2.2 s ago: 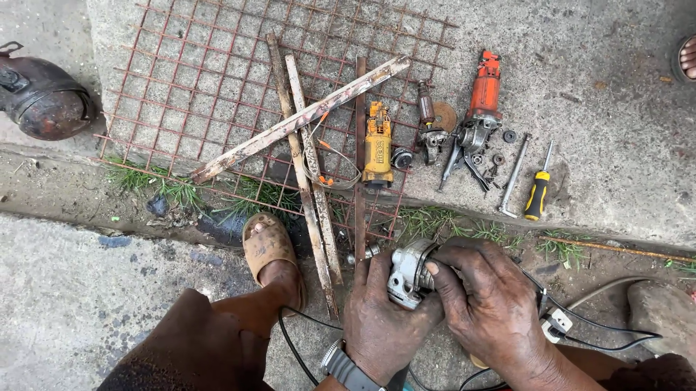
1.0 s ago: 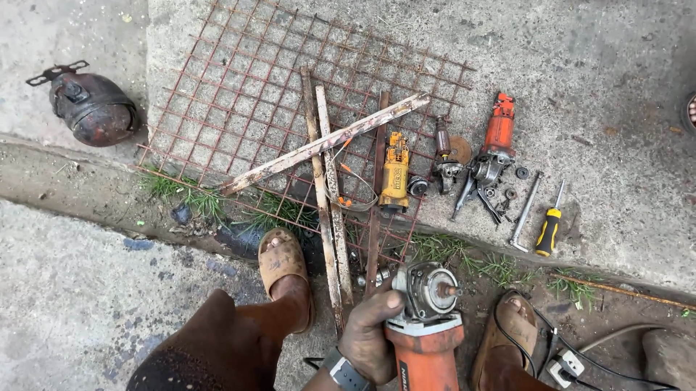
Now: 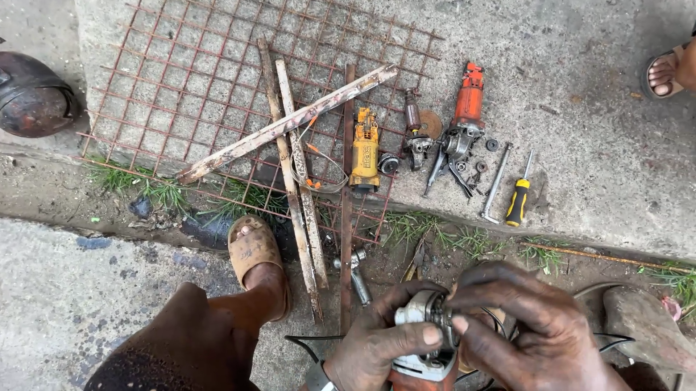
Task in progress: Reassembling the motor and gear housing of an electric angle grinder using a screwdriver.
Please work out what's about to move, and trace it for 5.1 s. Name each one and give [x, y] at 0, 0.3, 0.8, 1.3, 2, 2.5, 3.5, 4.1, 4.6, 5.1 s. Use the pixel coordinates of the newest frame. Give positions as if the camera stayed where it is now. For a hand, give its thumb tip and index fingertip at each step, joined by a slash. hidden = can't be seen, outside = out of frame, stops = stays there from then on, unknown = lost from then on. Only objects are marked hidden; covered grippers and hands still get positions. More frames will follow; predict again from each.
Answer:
orange angle grinder with silver gear housing: [421, 361] [426, 365] [428, 371] [427, 371] [428, 372] [425, 372] stops
left hand: [433, 334]/[438, 290] [441, 345]/[442, 301] [449, 352]/[446, 306] [442, 348]/[441, 310] [444, 354]/[446, 315] [440, 351]/[444, 311] [442, 360]/[439, 306] [439, 360]/[437, 311] [441, 361]/[439, 300] [440, 361]/[437, 310]
right hand: [458, 331]/[452, 314] [456, 332]/[456, 319] [453, 329]/[456, 317] [460, 339]/[454, 321] [447, 330]/[455, 323] [451, 336]/[454, 324] [450, 337]/[449, 325] [444, 331]/[450, 322] [449, 332]/[449, 325] [442, 327]/[446, 322]

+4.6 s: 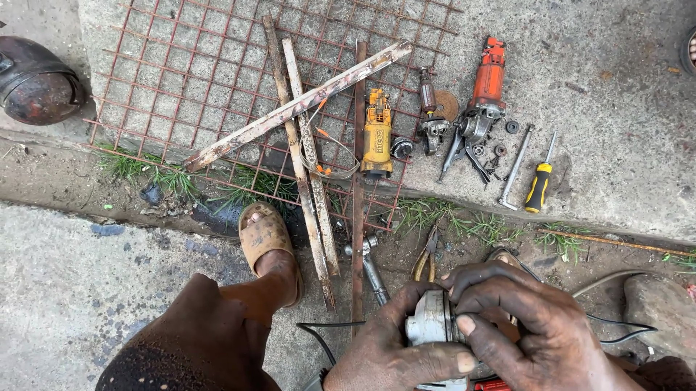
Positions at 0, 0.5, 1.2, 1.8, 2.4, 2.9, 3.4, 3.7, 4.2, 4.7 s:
orange angle grinder with silver gear housing: [436, 374] [436, 373] [430, 371] [412, 348] [383, 365] [375, 372] [382, 372] [386, 375] stops
spindle and bevel gear assembly: [450, 317] [450, 319] [443, 320] [425, 343] [391, 365] [375, 362] [382, 366] [386, 359] [387, 357] [394, 353]
left hand: [458, 361]/[455, 295] [457, 361]/[453, 305] [453, 362]/[447, 304] [397, 367]/[424, 302] outside/[410, 324] [338, 378]/[399, 323] [342, 389]/[400, 328] [352, 379]/[403, 312] [350, 374]/[398, 306] [357, 376]/[398, 306]
right hand: [466, 330]/[466, 323] [459, 325]/[463, 319] [460, 325]/[459, 320] [487, 326]/[477, 323] [433, 341]/[428, 335] [461, 311]/[446, 290] [437, 341]/[429, 333] [426, 333]/[419, 335] [426, 341]/[421, 324] [445, 344]/[424, 319]

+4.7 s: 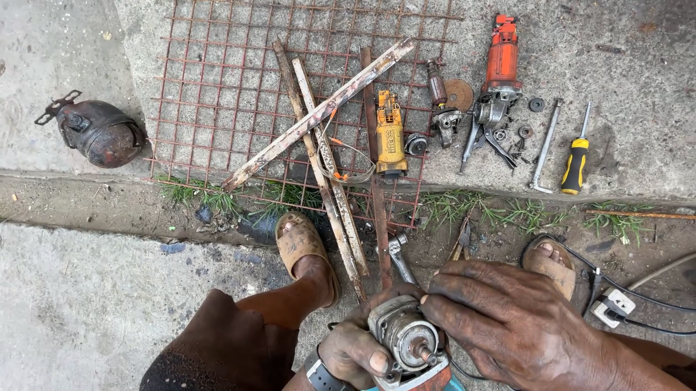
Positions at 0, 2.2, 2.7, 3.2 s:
orange angle grinder with silver gear housing: [412, 364] hidden outside outside
spindle and bevel gear assembly: [415, 342] hidden outside outside
yellow and black screwdriver: [576, 159] [601, 157] hidden hidden
right hand: [461, 332]/[432, 306] [590, 182]/[596, 185] unknown

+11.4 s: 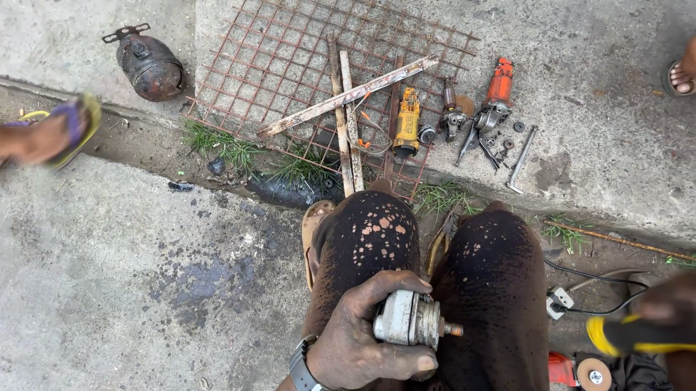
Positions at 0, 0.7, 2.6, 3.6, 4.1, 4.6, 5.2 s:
orange angle grinder with silver gear housing: [398, 324] [403, 326] hidden [423, 243] [395, 231] [404, 224] [401, 224]
spindle and bevel gear assembly: [431, 324] [435, 328] hidden [441, 199] [506, 183] [472, 187] [454, 218]
yellow and black screwdriver: [625, 337] [482, 302] [522, 173] [507, 149] stops
right hand: [625, 309]/[610, 318] [440, 306]/[435, 310] [549, 146]/[548, 152] [441, 220]/[435, 188] [519, 204]/[506, 169] [497, 193]/[473, 172] [486, 217]/[446, 203]

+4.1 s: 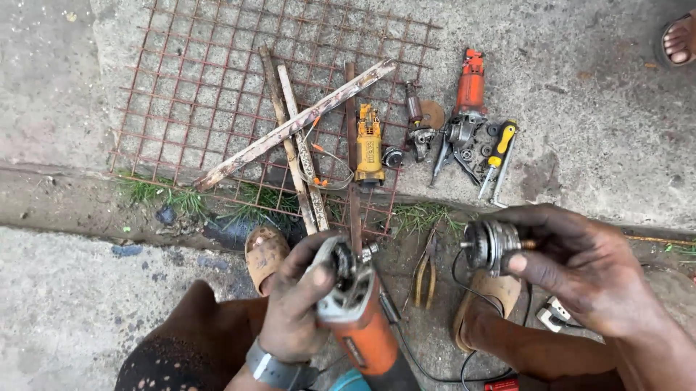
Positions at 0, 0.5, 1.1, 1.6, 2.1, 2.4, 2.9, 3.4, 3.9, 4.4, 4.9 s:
orange angle grinder with silver gear housing: [361, 324] [365, 355] [360, 369] [359, 359] [362, 358] [367, 356] [366, 351] [363, 350] [358, 344] [352, 338] [329, 312]
spindle and bevel gear assembly: [492, 245] [449, 281] [429, 316] [427, 305] [428, 309] [425, 306] [426, 304] [426, 308] [421, 303] [420, 284] [465, 203]
left hand: [335, 283]/[340, 241] [325, 346]/[367, 283] [320, 361]/[370, 301] [319, 347]/[360, 288] [333, 356]/[369, 301] [344, 363]/[379, 307] [350, 378]/[384, 319] [351, 376]/[381, 322] [348, 370]/[378, 318] [337, 337]/[354, 285] [317, 319]/[327, 276]
right hand: [507, 274]/[491, 226] [481, 299]/[449, 251] [468, 326]/[420, 285] [465, 309]/[417, 278] [468, 312]/[417, 278] [464, 311]/[415, 274] [450, 311]/[406, 271] [456, 314]/[399, 276] [445, 318]/[399, 273] [418, 304]/[414, 256] [449, 207]/[471, 197]

